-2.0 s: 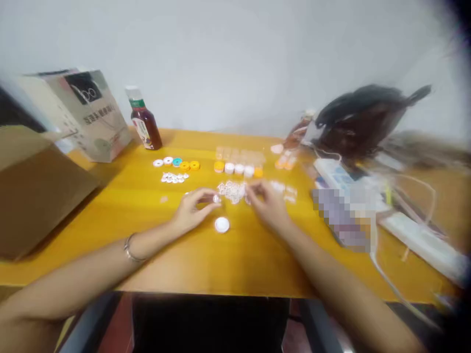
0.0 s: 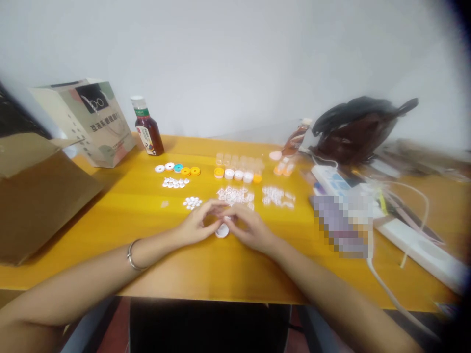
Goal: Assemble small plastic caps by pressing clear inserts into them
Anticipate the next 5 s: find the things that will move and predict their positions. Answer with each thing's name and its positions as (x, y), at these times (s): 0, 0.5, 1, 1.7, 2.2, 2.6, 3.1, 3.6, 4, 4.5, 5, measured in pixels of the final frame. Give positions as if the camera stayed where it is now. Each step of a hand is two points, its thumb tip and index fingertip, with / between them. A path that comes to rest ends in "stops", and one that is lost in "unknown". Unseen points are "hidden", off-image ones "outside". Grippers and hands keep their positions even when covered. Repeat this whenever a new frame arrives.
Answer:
left hand: (222, 221)/(227, 205) (222, 216)/(221, 221) (219, 212)/(220, 218) (220, 214)/(221, 221) (221, 212)/(221, 220) (220, 212)/(221, 218) (221, 214)/(222, 220) (217, 209)/(218, 216) (219, 210)/(220, 217) (218, 214)/(216, 222) (220, 214)/(218, 222)
right hand: (227, 221)/(221, 220) (224, 225)/(222, 217) (226, 214)/(230, 220) (227, 214)/(229, 223) (230, 209)/(230, 222) (228, 211)/(231, 222) (233, 213)/(236, 222) (256, 186)/(257, 193) (247, 195)/(248, 197) (226, 223)/(216, 216) (267, 180)/(264, 181)

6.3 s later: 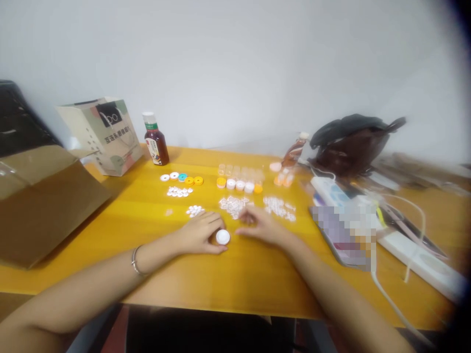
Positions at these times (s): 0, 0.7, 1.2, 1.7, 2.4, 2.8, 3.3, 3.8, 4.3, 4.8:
white plastic cap: (223, 236) (223, 236) (231, 221) (244, 205) (259, 186) stops
left hand: (226, 248)/(223, 233) (227, 256)/(221, 234) (226, 245)/(222, 233) (227, 248)/(225, 233) (228, 249)/(226, 233) (225, 249)/(226, 232) (225, 246)/(224, 237) (227, 241)/(220, 239) (222, 237)/(217, 238) (192, 210)/(190, 213)
right hand: (236, 231)/(241, 221) (227, 247)/(228, 237) (236, 226)/(234, 219) unknown

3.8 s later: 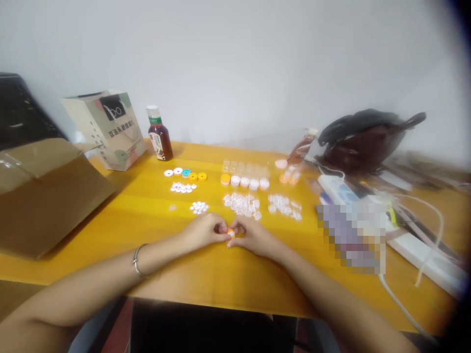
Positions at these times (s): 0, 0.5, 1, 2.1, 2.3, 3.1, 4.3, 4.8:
left hand: (231, 238)/(224, 236) (226, 233)/(220, 235) (196, 206)/(194, 209) (229, 235)/(229, 234) (232, 238)/(230, 234) (234, 235)/(230, 235) (207, 204)/(205, 205) (205, 211)/(201, 212)

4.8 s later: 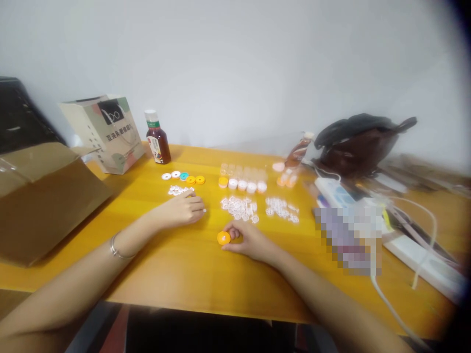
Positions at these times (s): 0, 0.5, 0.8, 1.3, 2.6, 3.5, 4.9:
left hand: (202, 214)/(199, 216) (209, 223)/(209, 223) (221, 238)/(221, 238) (220, 236)/(222, 236) (174, 199)/(174, 202) (170, 209)/(163, 208) (188, 184)/(186, 177)

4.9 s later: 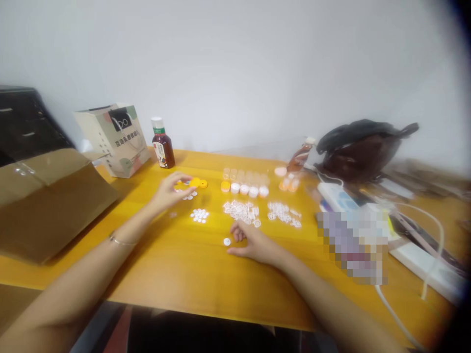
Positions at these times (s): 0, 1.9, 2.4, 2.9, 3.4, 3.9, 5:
small clear jar with orange cap: (294, 185) hidden hidden (291, 178) (232, 234) (226, 241) (227, 240)
left hand: (192, 188)/(190, 182) (226, 248)/(236, 241) (223, 245)/(233, 243) (208, 210)/(214, 207) (194, 195)/(200, 187) (200, 207)/(208, 200) (230, 252)/(222, 243)

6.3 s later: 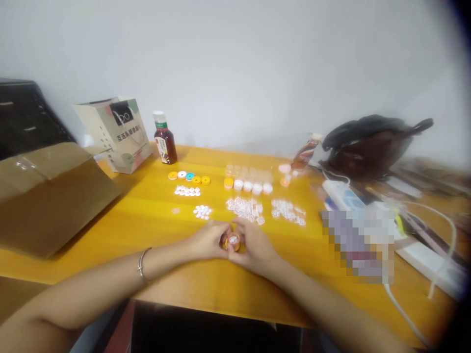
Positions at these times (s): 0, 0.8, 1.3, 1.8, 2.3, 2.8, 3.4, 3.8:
left hand: (230, 251)/(228, 242) (232, 253)/(225, 242) (231, 252)/(226, 242) (231, 254)/(230, 242) (228, 260)/(229, 236) (233, 248)/(238, 233) (233, 249)/(242, 230) (234, 247)/(238, 237)
right hand: (232, 244)/(231, 224) (229, 245)/(238, 236) (231, 246)/(236, 241) (230, 251)/(229, 236) (230, 258)/(233, 239) (231, 250)/(234, 242) stops

